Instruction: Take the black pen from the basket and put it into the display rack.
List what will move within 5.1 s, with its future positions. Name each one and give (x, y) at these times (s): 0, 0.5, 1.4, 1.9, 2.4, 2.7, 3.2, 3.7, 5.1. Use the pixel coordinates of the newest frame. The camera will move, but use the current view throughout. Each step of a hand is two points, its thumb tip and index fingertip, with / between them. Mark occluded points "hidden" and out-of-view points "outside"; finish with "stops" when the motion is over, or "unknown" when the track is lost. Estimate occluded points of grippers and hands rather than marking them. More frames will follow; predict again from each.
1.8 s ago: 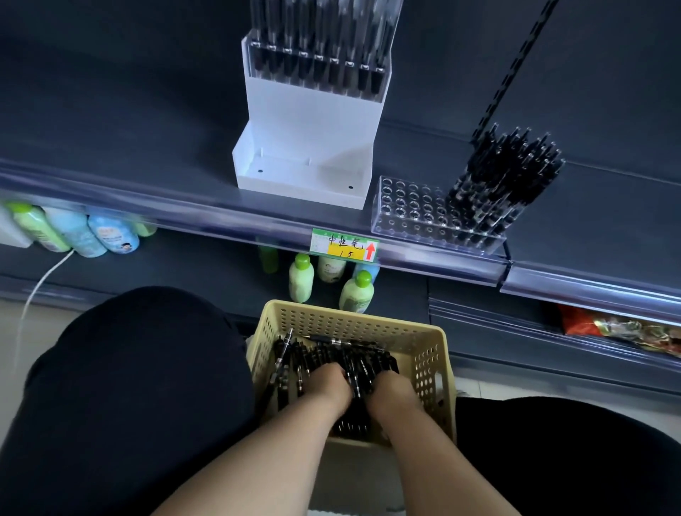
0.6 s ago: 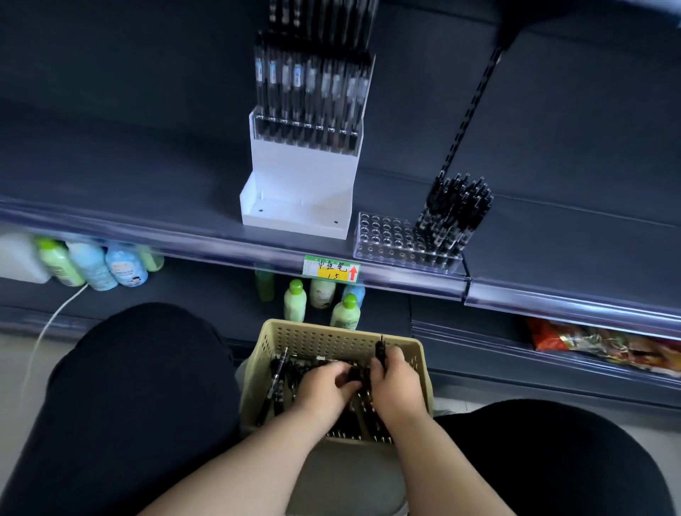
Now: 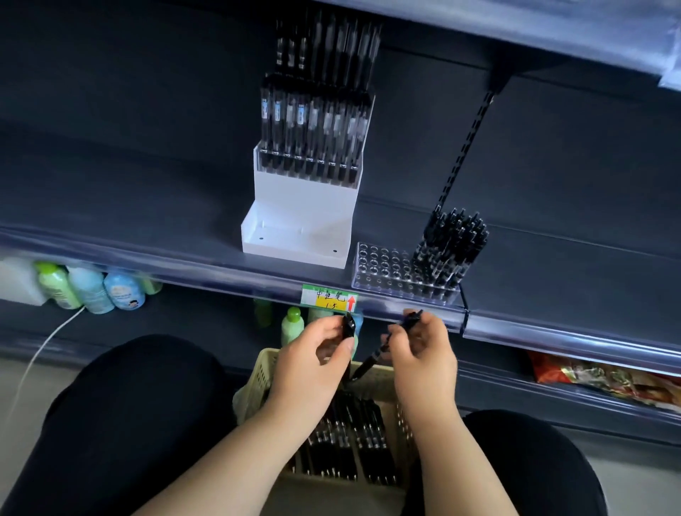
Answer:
black click pen: (384, 347) (479, 192) (441, 216) (433, 231) hidden hidden hidden hidden hidden
black click pen: (348, 338) (405, 218) (401, 216) (403, 222) (424, 231) (433, 244) hidden hidden hidden
left hand: (353, 342)/(349, 319) (407, 222)/(411, 200) (405, 215)/(403, 204) (406, 221)/(405, 207) (433, 231)/(431, 217) (436, 254)/(438, 235) (436, 254)/(434, 241) (398, 259)/(398, 245) (310, 414)/(299, 422)
right hand: (395, 327)/(400, 317) (501, 169)/(495, 159) (443, 205)/(443, 198) (440, 218)/(441, 217) (442, 207)/(443, 208) (446, 214)/(443, 215) (448, 212)/(444, 216) (427, 223)/(422, 223) (344, 434)/(341, 431)

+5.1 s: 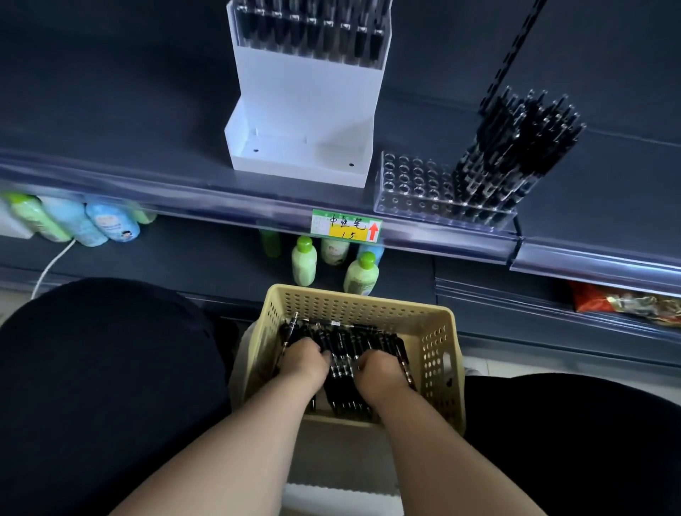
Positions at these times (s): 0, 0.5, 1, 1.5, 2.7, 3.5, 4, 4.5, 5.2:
black click pen: hidden hidden (358, 338) (384, 321) (525, 56) (471, 123) (472, 124) (472, 124) hidden
black click pen: hidden hidden (337, 338) (356, 323) (418, 120) (391, 142) (403, 150) (464, 94) (470, 142)
left hand: (328, 350)/(317, 356) (336, 347)/(325, 357) (340, 343)/(334, 339) (364, 324)/(361, 308) (420, 128)/(427, 98) (393, 150)/(401, 124) (405, 159)/(409, 135) (464, 106)/(471, 66) (473, 150)/(466, 141)
right hand: (364, 369)/(361, 365) (341, 363)/(353, 371) (350, 341)/(362, 333) (373, 318)/(382, 307) (571, 26)/outside (488, 93)/(482, 78) (489, 98)/(478, 85) (501, 72)/(499, 53) (519, 73)/(509, 62)

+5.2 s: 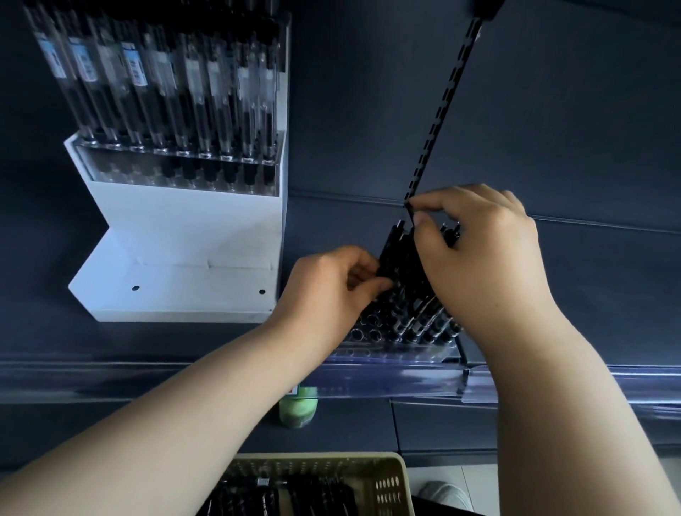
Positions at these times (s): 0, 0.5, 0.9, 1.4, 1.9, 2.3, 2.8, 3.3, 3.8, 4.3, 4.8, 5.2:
black click pen: hidden hidden hidden hidden hidden hidden (268, 489) (284, 480) outside (378, 440) (459, 229) (408, 267)
black click pen: hidden hidden hidden hidden hidden hidden hidden (271, 504) outside (259, 422) (340, 240) (334, 244)
left hand: (391, 280)/(383, 270) (368, 283)/(362, 258) (277, 393)/(282, 348) outside/(227, 507) outside (254, 510)/(254, 501) outside outside outside/(225, 505) (273, 422)/(256, 405) (355, 242)/(355, 221) (343, 248)/(342, 236)
right hand: (422, 210)/(411, 195) (417, 218)/(402, 197) (329, 390)/(317, 364) outside outside (304, 514)/(306, 465) (306, 499)/(307, 482) (301, 466)/(303, 483) (400, 512)/(390, 510) (451, 430)/(453, 415) (543, 166)/(552, 151) (434, 220)/(440, 222)

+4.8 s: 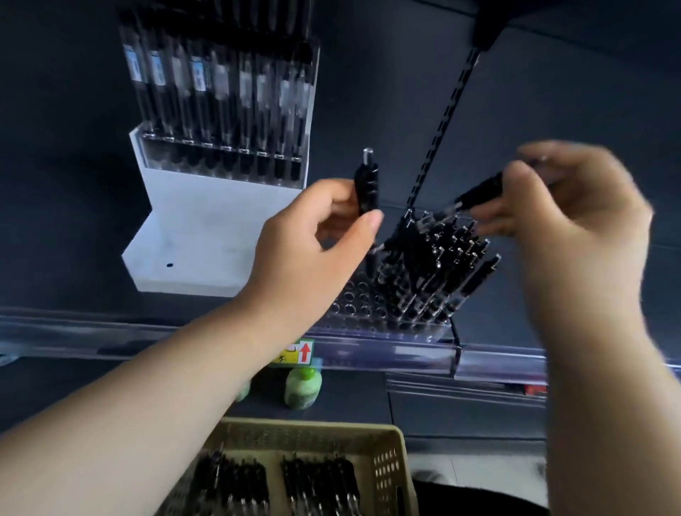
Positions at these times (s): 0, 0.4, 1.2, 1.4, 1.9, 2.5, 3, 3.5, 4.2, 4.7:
black click pen: (455, 206) (415, 244) (399, 260) hidden hidden hidden hidden hidden hidden hidden
black click pen: (368, 213) (358, 222) (363, 224) (376, 227) (400, 255) hidden hidden hidden hidden hidden
left hand: (379, 215)/(380, 199) (364, 225)/(365, 215) (370, 225)/(370, 213) (385, 232)/(382, 220) (411, 251)/(405, 238) (408, 282)/(398, 276) (362, 321)/(356, 298) (270, 471)/(279, 450) (250, 500)/(261, 472) (263, 472)/(270, 478)
right hand: (515, 163)/(520, 152) (436, 206)/(441, 208) (403, 232)/(409, 234) (402, 226)/(409, 229) (435, 192)/(429, 212) (440, 199)/(431, 220) (406, 265)/(406, 246) (318, 466)/(321, 449) (310, 493)/(306, 475) (315, 468)/(307, 466)

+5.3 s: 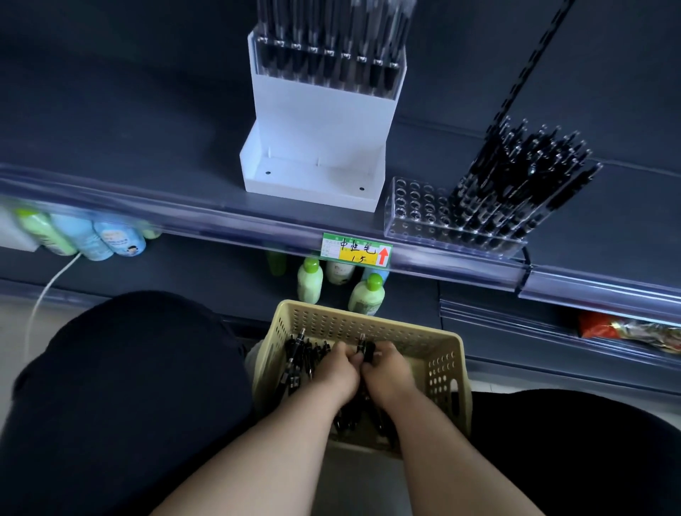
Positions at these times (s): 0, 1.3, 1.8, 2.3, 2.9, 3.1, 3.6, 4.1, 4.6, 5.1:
black click pen: (369, 354) (534, 96) (482, 139) (470, 150) stops
black click pen: (360, 351) (455, 83) (409, 118) (413, 120) (468, 150) (466, 162) hidden hidden hidden hidden
left hand: (359, 352)/(354, 357) (450, 80)/(478, 21) (404, 116)/(409, 84) (409, 123)/(415, 91) (470, 157)/(485, 114) (470, 165)/(474, 149) (467, 160)/(460, 160) (459, 160)/(452, 144) (384, 265)/(390, 240) (321, 385)/(330, 378)
right hand: (361, 361)/(369, 349) (586, 37)/(600, 30) (495, 97)/(502, 86) (485, 114)/(487, 100) (514, 97)/(499, 101) (514, 99)/(501, 103) (509, 111)/(499, 112) (514, 98)/(500, 100) (432, 280)/(427, 265) (382, 416)/(377, 407)

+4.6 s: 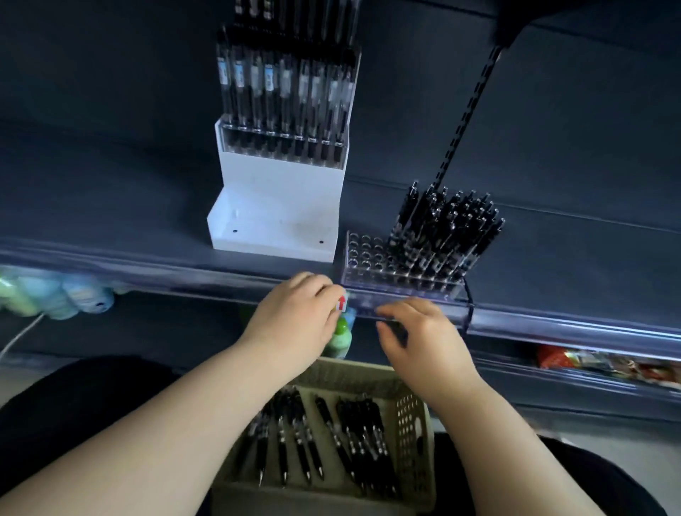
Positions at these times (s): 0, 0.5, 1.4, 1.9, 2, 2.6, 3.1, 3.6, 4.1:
black click pen: hidden hidden hidden (331, 393) (334, 381) (368, 347) (433, 186) (410, 212) (408, 219)
black click pen: hidden hidden hidden (316, 384) (319, 370) (339, 319) (376, 175) (364, 197) (383, 203)
left hand: (337, 312)/(342, 289) (288, 435)/(298, 427) (292, 414)/(297, 416) (322, 392)/(316, 400) (324, 381)/(323, 384) (339, 320)/(341, 308) (376, 180)/(388, 139) (367, 201)/(366, 169) (390, 208)/(385, 176)
right hand: (380, 323)/(376, 310) (349, 464)/(345, 455) (338, 417)/(331, 415) (329, 401)/(330, 398) (328, 392)/(330, 382) (371, 328)/(374, 335) (460, 154)/(459, 154) (418, 193)/(416, 183) (416, 201)/(412, 189)

